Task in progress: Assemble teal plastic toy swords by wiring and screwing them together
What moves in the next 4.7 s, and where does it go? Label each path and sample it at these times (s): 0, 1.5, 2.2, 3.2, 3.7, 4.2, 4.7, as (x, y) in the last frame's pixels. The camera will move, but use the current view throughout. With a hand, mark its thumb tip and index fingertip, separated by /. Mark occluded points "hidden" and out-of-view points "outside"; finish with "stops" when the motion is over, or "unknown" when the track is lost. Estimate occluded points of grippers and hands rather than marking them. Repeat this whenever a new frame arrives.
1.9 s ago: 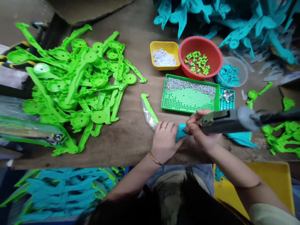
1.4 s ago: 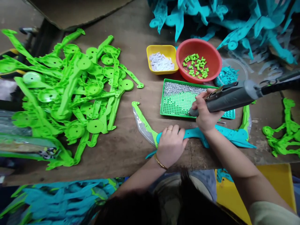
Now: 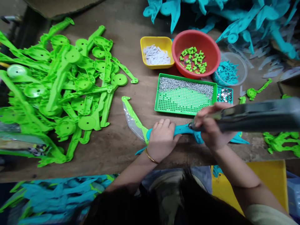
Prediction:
grey electric screwdriver: (251, 117) (262, 107) (254, 99) (279, 137) (250, 99) (277, 128) (272, 115)
teal toy sword with green folding blades: (198, 133) (197, 130) (197, 129) (193, 131) (188, 129) stops
left hand: (179, 133)/(174, 130) (199, 142)/(187, 120) (200, 143)/(188, 119) (194, 143)/(187, 120) (196, 133)/(188, 123) (196, 132)/(190, 122) (197, 132)/(191, 121)
right hand: (206, 111)/(220, 98) (213, 108)/(224, 96) (217, 99)/(230, 89) (235, 126)/(252, 115) (214, 99)/(225, 90) (231, 124)/(246, 110) (226, 113)/(250, 98)

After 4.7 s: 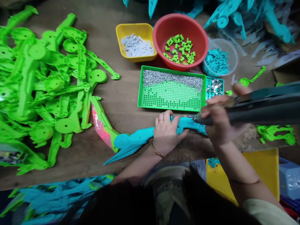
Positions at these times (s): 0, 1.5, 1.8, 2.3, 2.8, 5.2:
grey electric screwdriver: (253, 107) (257, 109) (240, 89) (278, 99) (274, 128) (276, 102)
left hand: (186, 128)/(180, 117) (185, 128)/(180, 117) (186, 128)/(180, 118) (185, 128)/(181, 116) (184, 128)/(181, 116) (195, 131)/(192, 122)
right hand: (207, 108)/(230, 90) (211, 107)/(226, 93) (203, 88)/(212, 81) (233, 98)/(253, 82) (223, 124)/(238, 111) (231, 101)/(254, 88)

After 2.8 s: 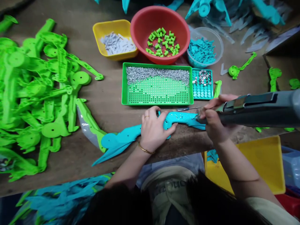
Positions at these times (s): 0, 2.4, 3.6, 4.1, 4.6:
grey electric screwdriver: (253, 110) (246, 79) hidden (259, 57) (223, 60)
left hand: (174, 123)/(169, 112) (183, 126)/(180, 117) (205, 124)/(202, 133) stops
right hand: (203, 113)/(217, 97) (204, 86)/(224, 67) unknown

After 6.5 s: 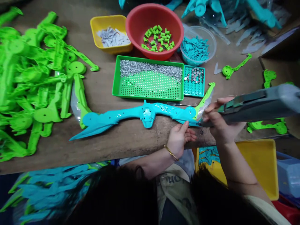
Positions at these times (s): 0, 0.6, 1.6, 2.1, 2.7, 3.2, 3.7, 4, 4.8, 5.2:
grey electric screwdriver: (255, 106) (190, 37) (192, 40) hidden (233, 75) (196, 32) (197, 29) (239, 77) (262, 18) (196, 30)
teal toy sword with green folding blades: (147, 115) (148, 116) (144, 116) (145, 114) (145, 116) (141, 120) (141, 121) (140, 119) (139, 122) (140, 124)
left hand: (191, 121)/(190, 128) (203, 125)/(204, 131) (184, 122)/(183, 126) (191, 126)/(188, 105) (191, 125)/(186, 106) (191, 133)/(189, 110) (190, 133)/(188, 110) (189, 131)/(191, 111) (189, 136)/(192, 116) (189, 138)/(192, 117)
right hand: (211, 113)/(221, 99) (170, 55)/(171, 56) (167, 59)/(171, 57) (221, 112)/(237, 96) (199, 101)/(209, 88) (176, 57)/(183, 54) (181, 55)/(190, 43) (224, 84)/(238, 71) (204, 65)/(212, 54) (174, 58)/(177, 62)

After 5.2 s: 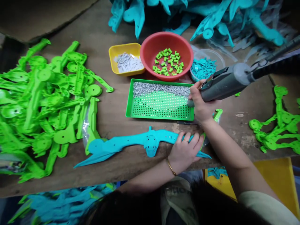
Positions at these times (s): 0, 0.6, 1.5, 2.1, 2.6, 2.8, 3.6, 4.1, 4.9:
grey electric screwdriver: (223, 84) outside (291, 106) outside stops
teal toy sword with green folding blades: (151, 142) (150, 141) (157, 145) outside (191, 167) (192, 159) (215, 163) (182, 146) (148, 178)
left hand: (200, 158)/(203, 137) (200, 156)/(202, 136) (190, 148)/(196, 139) (203, 181)/(247, 204) unknown
right hand: (190, 89)/(192, 90) (262, 89)/(270, 87) (231, 101)/(234, 90) outside (283, 164)/(287, 162) (287, 164)/(297, 163) outside/(124, 193) (269, 156)/(273, 135) (242, 175)/(228, 150)

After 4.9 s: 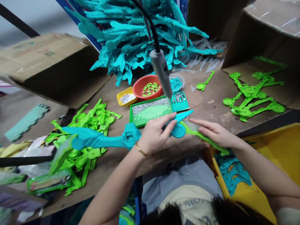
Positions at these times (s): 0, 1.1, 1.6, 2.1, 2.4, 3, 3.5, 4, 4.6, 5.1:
teal toy sword with green folding blades: (131, 136) (130, 141) (160, 139) (182, 129) (172, 134) (171, 133) (168, 133) (179, 129) (175, 143) (153, 178)
left hand: (178, 127)/(178, 116) (179, 140)/(179, 127) (170, 139)/(168, 133) (102, 160)/(80, 161) (118, 158)/(114, 153) (123, 164)/(121, 158) (117, 166)/(115, 162) (136, 157)/(133, 153) (145, 162)/(142, 153) (121, 200)/(118, 191)
right hand: (200, 131)/(190, 120) (205, 129)/(207, 124) (194, 133)/(193, 122) (200, 126)/(194, 121) (159, 143)/(155, 137) (129, 159)/(131, 159) (118, 163)/(121, 162) (137, 155)/(141, 153) (155, 152)/(153, 149) (182, 170)/(176, 144)

